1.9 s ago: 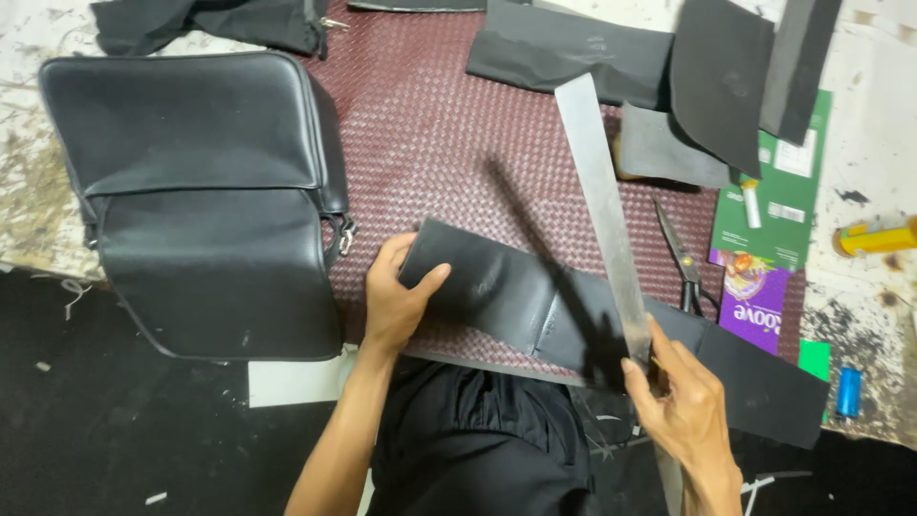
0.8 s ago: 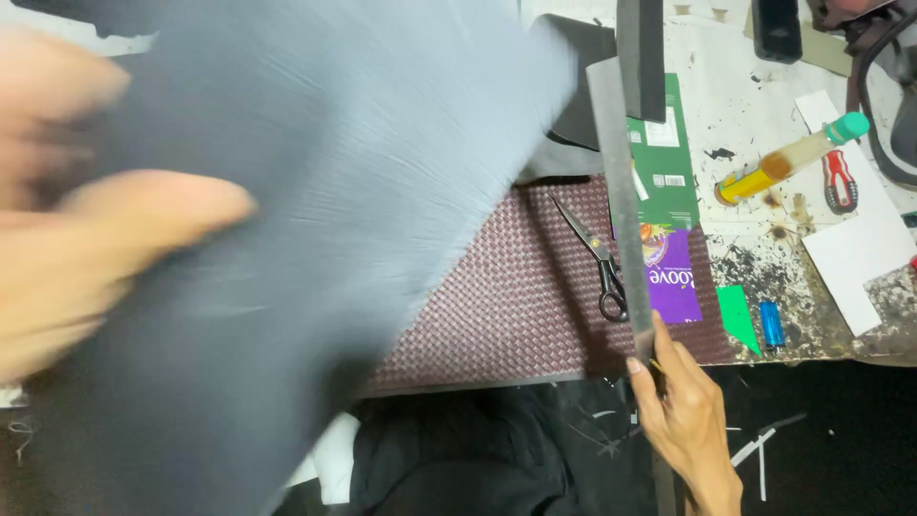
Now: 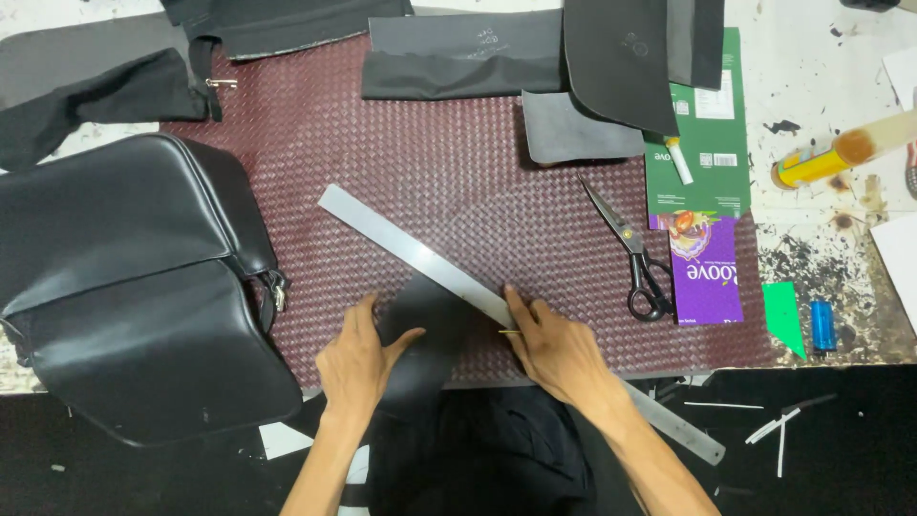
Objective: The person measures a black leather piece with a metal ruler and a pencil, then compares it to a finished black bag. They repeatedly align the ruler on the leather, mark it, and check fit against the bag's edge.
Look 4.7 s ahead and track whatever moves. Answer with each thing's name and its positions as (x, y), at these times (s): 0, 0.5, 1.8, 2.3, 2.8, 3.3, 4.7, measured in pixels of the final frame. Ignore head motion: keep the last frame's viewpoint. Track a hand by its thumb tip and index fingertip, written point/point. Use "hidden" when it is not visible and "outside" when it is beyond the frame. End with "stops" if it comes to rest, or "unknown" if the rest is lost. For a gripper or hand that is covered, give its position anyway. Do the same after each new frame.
thin gold marking pencil: (510, 333) (513, 329) (527, 346) stops
left hand: (420, 331)/(375, 300) (434, 341)/(421, 303) (444, 324)/(427, 276) stops
right hand: (510, 332)/(506, 292) (508, 335)/(513, 305) (518, 347)/(522, 329) (519, 348)/(522, 328) (521, 345)/(523, 326) stops

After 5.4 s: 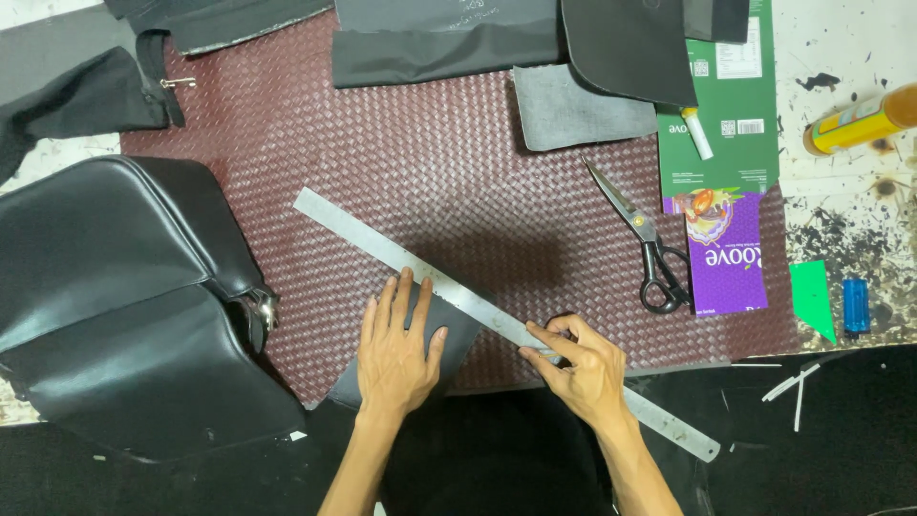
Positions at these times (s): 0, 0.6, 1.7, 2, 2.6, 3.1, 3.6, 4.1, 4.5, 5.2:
long black leather strip: (410, 347) (408, 350) (386, 367) (385, 367) (375, 373) (370, 377) (371, 377) (378, 372) (376, 374) (422, 353)
metal ruler: (503, 322) (504, 323) (503, 324) (502, 324) (502, 326) (501, 327) (502, 327) (502, 322) (504, 326) (556, 288)
thin gold marking pencil: (539, 348) (539, 349) (541, 351) (540, 351) (478, 255) (453, 253) (472, 255) (511, 289) (532, 326) hidden
left hand: (442, 328)/(426, 281) (443, 330)/(427, 282) (484, 318)/(424, 281) (484, 317)/(424, 281) (484, 314)/(426, 278) (485, 316)/(425, 278) (485, 317)/(425, 278) (484, 317)/(426, 279) (473, 325)/(421, 281) (436, 338)/(393, 297)
right hand: (524, 348)/(529, 323) (524, 349)/(529, 323) (527, 351)/(526, 332) (526, 350)/(527, 332) (472, 253)/(459, 262) (440, 248)/(438, 252) (453, 254)/(453, 258) (508, 285)/(503, 282) (537, 340)/(533, 319) (569, 302)/(573, 302)

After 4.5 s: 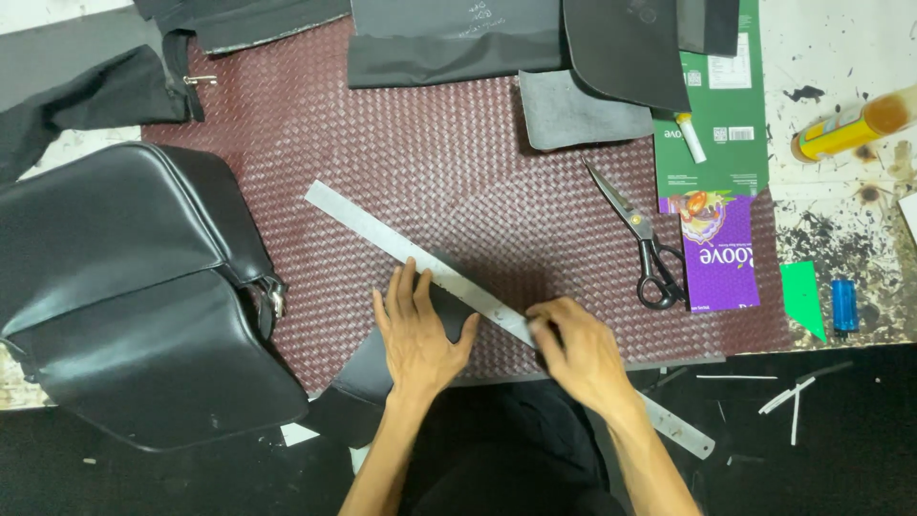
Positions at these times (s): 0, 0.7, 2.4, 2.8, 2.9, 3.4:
long black leather strip: (381, 361) (426, 344) hidden (186, 425) (214, 319) (222, 277)
metal ruler: (506, 317) (556, 282) (568, 284) (572, 284) (575, 285) (561, 268)
left hand: (476, 316)/(427, 272) (440, 329)/(399, 288) unknown
right hand: (538, 331)/(534, 312) (569, 296)/(572, 297) (562, 283)/(582, 272) (570, 281)/(587, 265) (572, 286)/(590, 266) (559, 267)/(554, 257)

